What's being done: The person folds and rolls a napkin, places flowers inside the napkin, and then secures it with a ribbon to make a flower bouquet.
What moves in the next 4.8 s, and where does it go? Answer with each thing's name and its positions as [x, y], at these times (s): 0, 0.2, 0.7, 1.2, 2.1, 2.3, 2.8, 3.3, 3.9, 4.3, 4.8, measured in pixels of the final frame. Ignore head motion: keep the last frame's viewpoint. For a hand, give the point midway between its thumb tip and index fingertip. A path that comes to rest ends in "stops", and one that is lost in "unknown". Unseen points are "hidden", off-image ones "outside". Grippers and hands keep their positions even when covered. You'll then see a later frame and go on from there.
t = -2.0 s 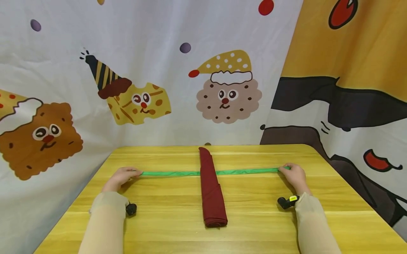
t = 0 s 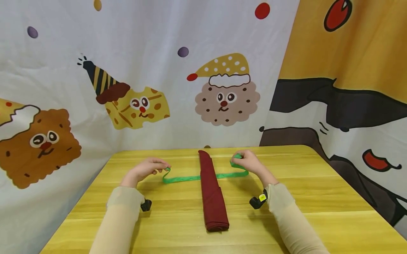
green satin ribbon: [218, 176] [198, 179] [198, 180] [202, 179] [204, 177] [204, 176] [204, 176] [203, 177] [204, 176] stops
left hand: [169, 167] [179, 170] [199, 169] [204, 169] [201, 169] [201, 169] [205, 168] [206, 170] [205, 169] [201, 165] [186, 159]
right hand: [233, 162] [224, 167] [209, 174] [208, 175] [207, 173] [208, 174] [207, 173] [204, 174] [206, 174] [212, 168] [230, 158]

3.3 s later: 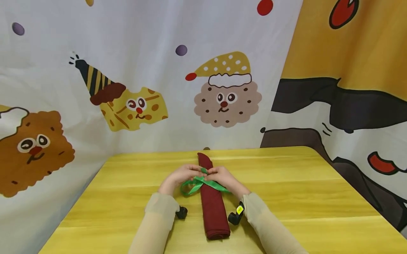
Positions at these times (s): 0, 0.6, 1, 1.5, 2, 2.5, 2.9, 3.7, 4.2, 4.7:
left hand: [206, 174] [205, 172] [201, 168] [185, 162] [166, 166] [153, 171] [152, 173] [153, 178] [153, 168] [196, 168]
right hand: [204, 177] [206, 177] [212, 171] [231, 161] [246, 158] [252, 161] [256, 164] [257, 168] [266, 164] [242, 159]

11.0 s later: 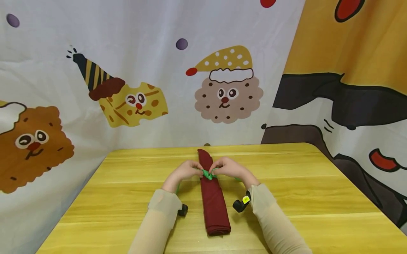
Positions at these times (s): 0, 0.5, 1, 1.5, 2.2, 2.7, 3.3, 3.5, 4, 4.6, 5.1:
green satin ribbon: [209, 175] [206, 175] [208, 176] [210, 175] [203, 180] [204, 180] [207, 177] [206, 179] [204, 180] stops
right hand: [212, 174] [209, 177] [213, 174] [221, 171] [207, 178] [208, 177] [215, 171] [212, 173] [209, 174] stops

